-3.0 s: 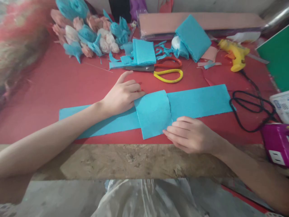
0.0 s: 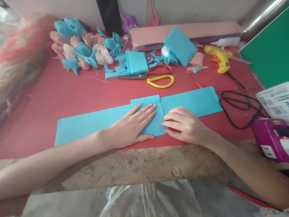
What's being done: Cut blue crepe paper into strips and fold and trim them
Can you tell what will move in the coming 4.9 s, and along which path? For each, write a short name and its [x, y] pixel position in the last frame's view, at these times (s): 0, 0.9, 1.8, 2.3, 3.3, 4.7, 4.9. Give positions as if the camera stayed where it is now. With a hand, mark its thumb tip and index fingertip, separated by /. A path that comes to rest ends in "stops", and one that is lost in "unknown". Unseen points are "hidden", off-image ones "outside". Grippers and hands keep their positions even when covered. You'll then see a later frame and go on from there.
folded blue crepe paper piece: [149, 116] [149, 117] [149, 118] [148, 119] [156, 125] [160, 130] [155, 135]
left hand: [155, 140]/[157, 112] [154, 142]/[151, 101] [147, 129]/[133, 98] [137, 112]/[135, 103] [142, 105]/[133, 116] [142, 121]/[153, 112] [143, 121]/[155, 114]
right hand: [165, 128]/[162, 126] [154, 114]/[149, 100] [152, 115]/[155, 95] [153, 112]/[153, 90] [153, 107]/[155, 108] [153, 120]/[159, 125] [152, 120]/[168, 123]

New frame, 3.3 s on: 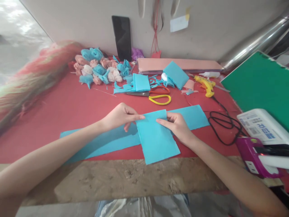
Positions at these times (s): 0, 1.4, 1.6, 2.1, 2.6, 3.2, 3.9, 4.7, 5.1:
folded blue crepe paper piece: [157, 136] [160, 141] [155, 145] [153, 149] [160, 128] [155, 121] [159, 115] [154, 137] [155, 138]
left hand: [145, 118]/[136, 127] [145, 132]/[154, 125] [145, 133]/[156, 127] [150, 130]/[137, 135] [143, 107]/[137, 111] [146, 116]/[145, 99] unknown
right hand: [155, 121]/[156, 122] [155, 132]/[159, 137] [153, 132]/[167, 136] [150, 131]/[165, 135] [168, 109]/[184, 121] [176, 110]/[174, 98] [163, 120]/[180, 131] [166, 127]/[163, 129] [169, 129]/[168, 137]

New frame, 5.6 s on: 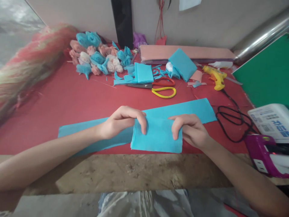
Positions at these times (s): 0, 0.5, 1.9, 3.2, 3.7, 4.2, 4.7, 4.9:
folded blue crepe paper piece: [158, 134] [157, 138] [160, 160] [154, 152] [163, 142] [155, 147] [149, 146] [156, 133]
left hand: [140, 123]/[144, 136] [138, 127]/[143, 139] [149, 144]/[144, 167] [154, 139]/[159, 146] [150, 121]/[140, 134] [158, 138]/[137, 136] [156, 135]/[140, 137] [153, 129]/[137, 132]
right hand: [175, 128]/[175, 142] [174, 129]/[175, 145] [157, 144]/[155, 164] [156, 132]/[158, 139] [165, 123]/[167, 128] [160, 130]/[162, 136] [154, 131]/[152, 137] [163, 120]/[161, 126]

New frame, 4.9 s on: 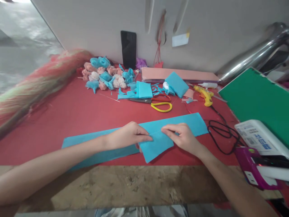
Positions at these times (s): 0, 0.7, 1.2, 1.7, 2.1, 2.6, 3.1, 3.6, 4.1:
folded blue crepe paper piece: [156, 143] [154, 150] [152, 145] [146, 90] [143, 86] stops
long blue crepe paper strip: [143, 126] [143, 126] [143, 126] [143, 126] [142, 140] [138, 135] [124, 133] [94, 125] [97, 127]
scissors with red and yellow handles: [152, 102] [152, 102] [152, 102] [152, 102] [152, 102] [152, 102] [152, 102] [152, 102] [158, 105]
left hand: [154, 140]/[139, 142] [152, 142]/[143, 147] [152, 136]/[140, 143] [143, 130]/[141, 136] [142, 155]/[145, 141] [123, 140]/[136, 138] [121, 119]/[120, 120] [132, 120]/[135, 120] [132, 121]/[139, 120]
right hand: [161, 132]/[160, 138] [153, 136]/[151, 140] [162, 137]/[165, 140] [152, 90]/[152, 94] [158, 102]/[155, 101] [186, 144]/[171, 133] [170, 127]/[167, 128] [163, 104]/[154, 98] [170, 109]/[155, 98]

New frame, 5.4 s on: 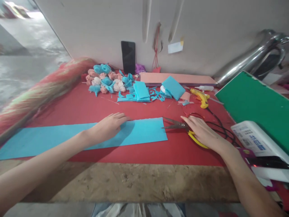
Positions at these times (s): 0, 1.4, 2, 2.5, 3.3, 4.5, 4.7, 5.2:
long blue crepe paper strip: [86, 136] [102, 134] [97, 132] [99, 126] stops
scissors with red and yellow handles: [187, 127] [183, 136] [182, 136] [183, 137] [185, 139] [178, 138] [179, 138] [180, 141]
left hand: [116, 125]/[130, 120] [159, 121]/[160, 120] [156, 133]/[163, 125] [155, 128]/[165, 124] stops
right hand: [191, 128]/[181, 117] [188, 135]/[175, 130] [188, 134]/[174, 130] [189, 135]/[175, 132] [193, 137]/[176, 127] [185, 135]/[171, 129] [187, 135]/[172, 132] [188, 140]/[174, 130]

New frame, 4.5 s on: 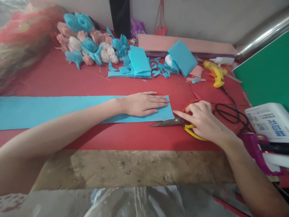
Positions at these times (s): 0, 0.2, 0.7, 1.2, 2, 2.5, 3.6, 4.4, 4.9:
long blue crepe paper strip: [81, 107] [80, 107] [81, 106] [81, 107] [80, 107] [82, 107] [82, 107] [83, 107] [97, 103]
scissors with red and yellow handles: [183, 122] [184, 123] [186, 126] [191, 122] [192, 121] [187, 120] [174, 122] [176, 124] [187, 120]
left hand: [158, 113]/[169, 106] [158, 113]/[168, 105] [158, 113]/[168, 106] [158, 112]/[168, 107] [158, 112]/[168, 106] [158, 112]/[169, 107] [158, 111]/[169, 107] [157, 106]/[169, 102] [143, 111]/[155, 107]
right hand: [191, 119]/[175, 112] [193, 119]/[176, 115] [194, 124]/[178, 113] [199, 122]/[184, 110] [200, 120]/[186, 114] [191, 121]/[181, 110] [182, 119]/[173, 119] [182, 124]/[174, 117] [196, 123]/[185, 116]

